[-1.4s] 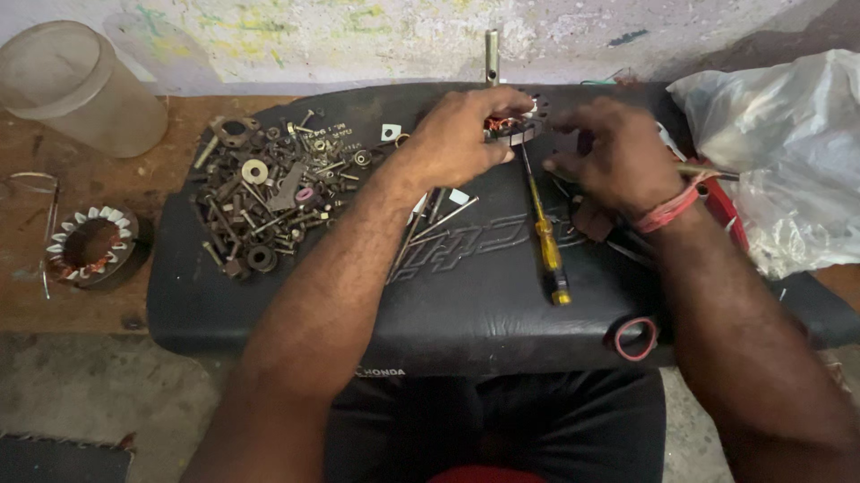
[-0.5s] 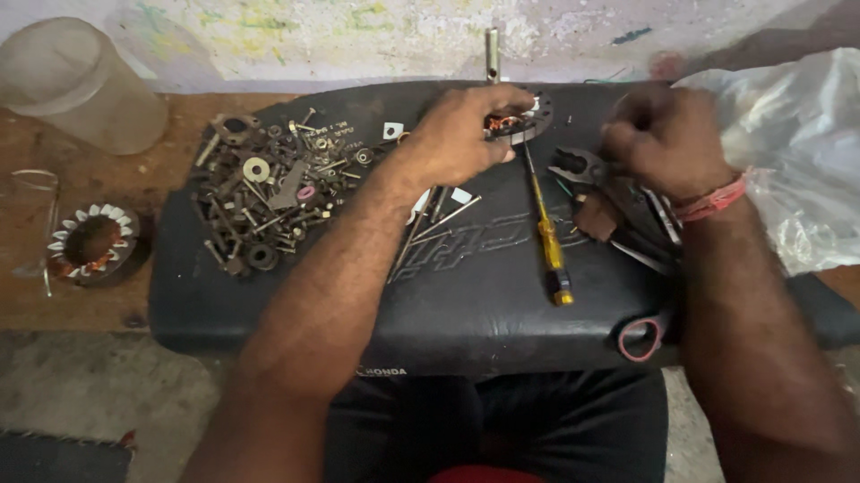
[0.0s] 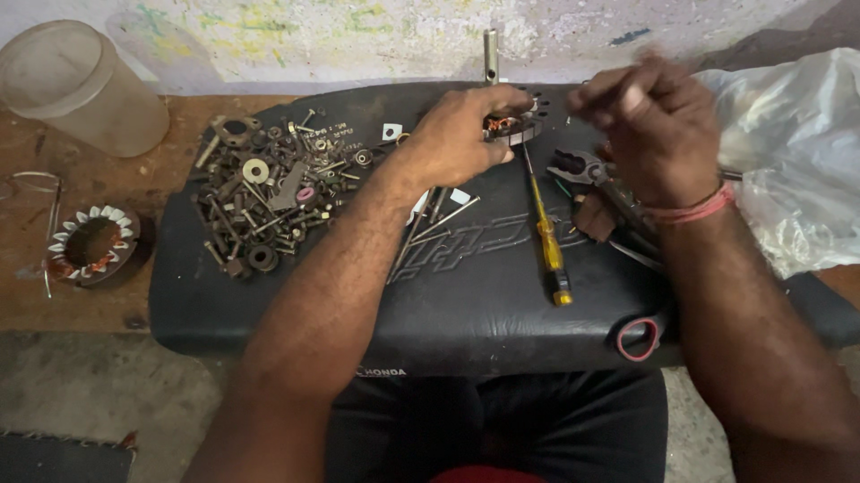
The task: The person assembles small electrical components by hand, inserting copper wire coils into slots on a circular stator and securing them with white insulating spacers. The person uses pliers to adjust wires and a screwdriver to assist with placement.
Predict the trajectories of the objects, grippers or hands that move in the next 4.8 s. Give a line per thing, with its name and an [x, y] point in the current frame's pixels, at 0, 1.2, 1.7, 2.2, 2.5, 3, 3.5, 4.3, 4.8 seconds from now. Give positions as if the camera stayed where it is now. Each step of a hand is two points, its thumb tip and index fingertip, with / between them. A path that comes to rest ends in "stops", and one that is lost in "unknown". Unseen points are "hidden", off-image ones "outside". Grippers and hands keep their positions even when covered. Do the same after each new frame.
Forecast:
slotted stator with metal shaft: [499, 118] [497, 118] [499, 117] [481, 115] stops
left hand: [511, 157]/[524, 101] [510, 156]/[526, 103] [513, 155]/[527, 100] [552, 155]/[573, 91] [546, 123]/[554, 112] [559, 123]/[569, 98] [567, 161]/[587, 90] [553, 121]/[559, 113] [565, 140]/[570, 89]
right hand: [627, 95]/[622, 117] [563, 182]/[562, 181] [631, 113]/[632, 135] [610, 139]/[596, 127] [593, 128]/[598, 129] [608, 130]/[593, 152] [609, 118]/[585, 121] [681, 67]/[695, 46] [578, 127]/[577, 116]

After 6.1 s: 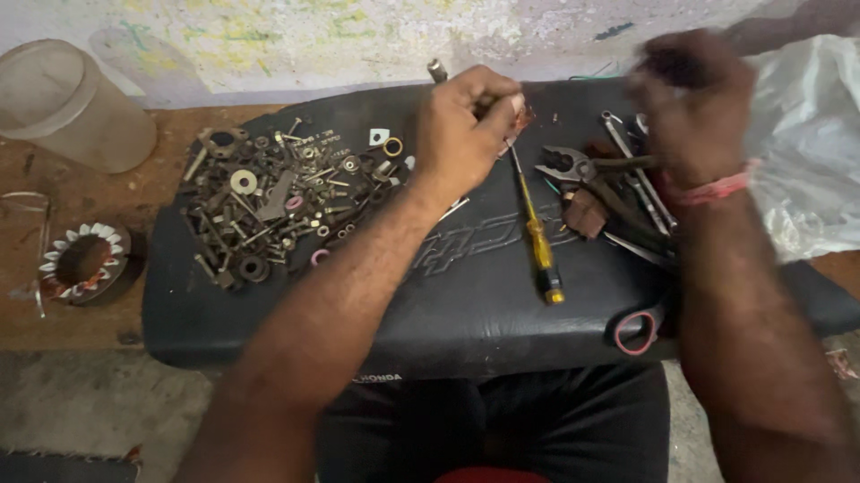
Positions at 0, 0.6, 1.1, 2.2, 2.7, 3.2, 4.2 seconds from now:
small bundle of copper wire: [519, 118] [512, 183] [506, 248] [560, 251] [550, 213] [541, 143] hidden
left hand: [516, 97]/[519, 87] [569, 146]/[538, 35] [561, 142]/[559, 117] [534, 107]/[516, 111] [533, 112]/[541, 100] [564, 161]/[561, 103] [566, 144]/[541, 152]
right hand: [640, 68]/[656, 56] [660, 146]/[607, 20] [685, 131]/[577, 50] [581, 163]/[578, 58] [581, 113]/[581, 111] [611, 95]/[621, 78] [586, 117]/[577, 108]

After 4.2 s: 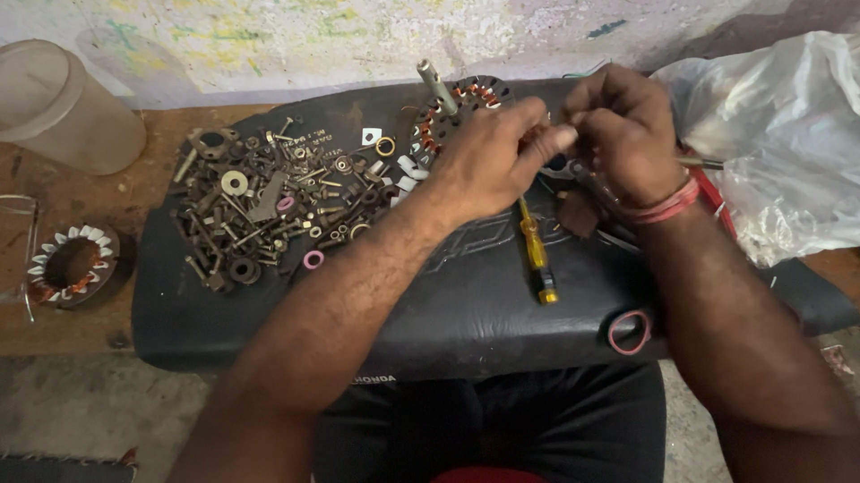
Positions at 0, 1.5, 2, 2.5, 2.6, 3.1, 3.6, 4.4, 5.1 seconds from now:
left hand: [562, 141]/[537, 149] [537, 106]/[524, 101] [534, 127]/[542, 115] [540, 129]/[544, 82] [550, 145]/[559, 85] [565, 152]/[558, 109] [535, 122]/[524, 117] [530, 121]/[524, 114] [540, 132]/[551, 114]
right hand: [582, 114]/[573, 105] [535, 144]/[539, 138] [537, 128]/[553, 130] [553, 110]/[554, 99] [565, 104]/[566, 94] [566, 106]/[567, 98] [547, 130]/[539, 108] [559, 122]/[535, 112] [551, 126]/[547, 110]

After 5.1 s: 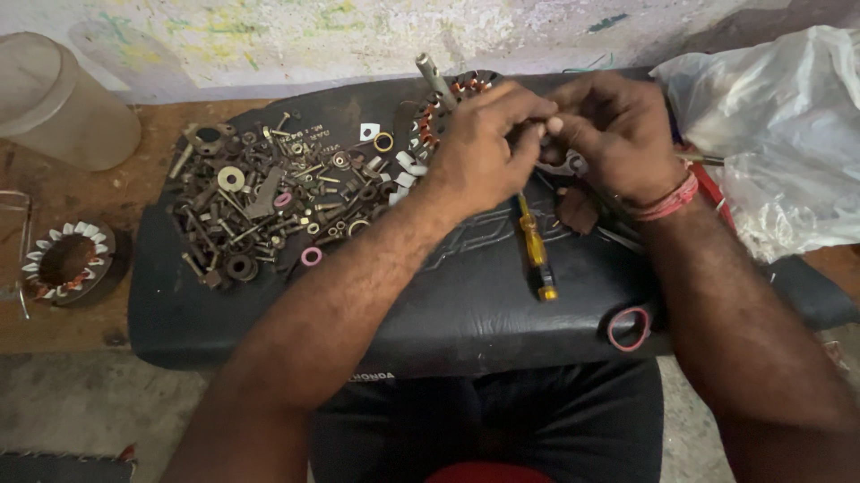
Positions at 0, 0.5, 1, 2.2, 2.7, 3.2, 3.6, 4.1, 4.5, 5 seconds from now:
small bundle of copper wire: [546, 114] [547, 110] [548, 119] hidden hidden [548, 124] [558, 112] [577, 126] [595, 138] hidden
left hand: [541, 128]/[552, 110] [534, 117]/[526, 116] [533, 117]/[526, 115] [542, 129]/[542, 118] [549, 145]/[541, 130] [537, 123]/[527, 125] [532, 142]/[542, 127] [550, 137]/[543, 120] [543, 126]/[536, 120] [534, 130]/[519, 37]
right hand: [552, 122]/[548, 106] [571, 115]/[553, 98] [552, 136]/[549, 99] [558, 122]/[557, 115] [555, 125]/[554, 121] [557, 139]/[545, 110] [553, 127]/[555, 111] [548, 132]/[558, 125] [536, 144]/[547, 82] [540, 142]/[533, 107]

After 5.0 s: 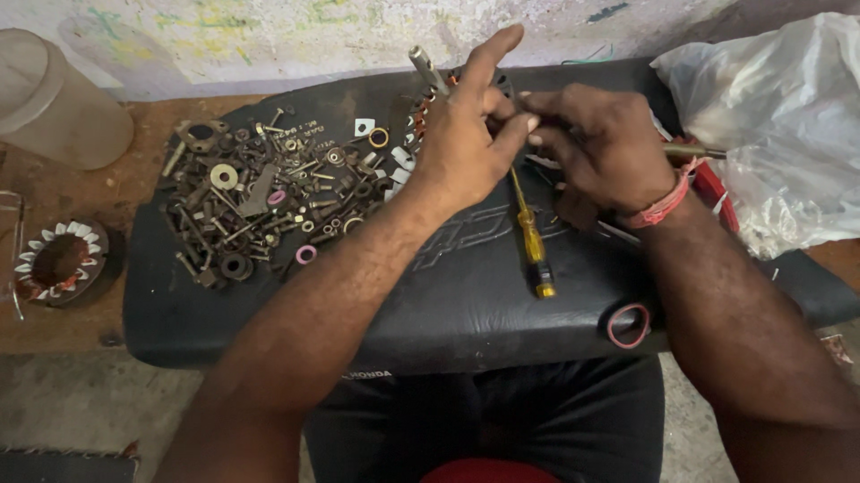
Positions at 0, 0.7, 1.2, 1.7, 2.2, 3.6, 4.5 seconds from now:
slotted stator with metal shaft: [450, 106] [450, 106] [462, 113] [466, 109] stops
left hand: [527, 123]/[510, 27] [520, 120]/[540, 35] [449, 78]/[430, 7] [459, 69]/[440, 12] [461, 63]/[446, 36] [461, 64]/[448, 54] [465, 57]/[449, 47]
right hand: [534, 136]/[526, 99] [552, 113]/[562, 113] [546, 118]/[543, 130] [534, 118]/[538, 123] [517, 135]/[524, 130] [522, 146]/[539, 119] [503, 169]/[508, 166]

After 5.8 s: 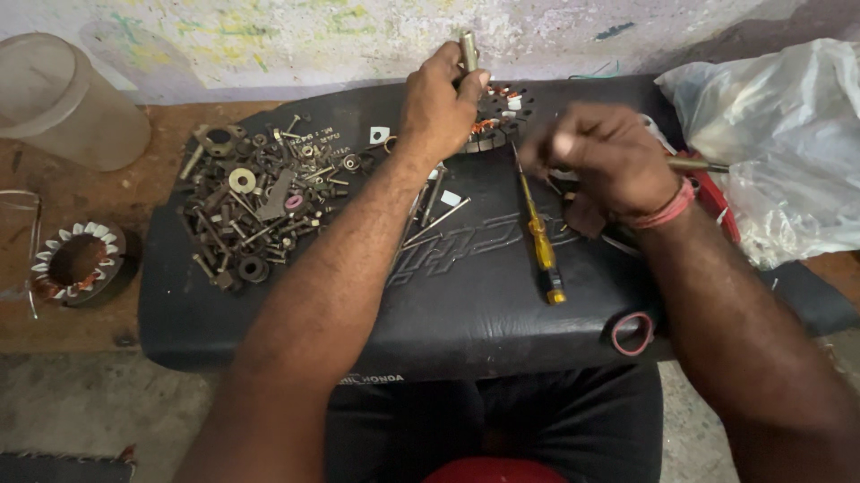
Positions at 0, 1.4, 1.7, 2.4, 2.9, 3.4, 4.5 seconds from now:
right hand: [556, 145]/[558, 164] [545, 135]/[555, 143] [549, 126]/[565, 119] [528, 163]/[527, 154] [563, 121]/[575, 124] [536, 139]/[540, 143] [543, 157]/[542, 163]

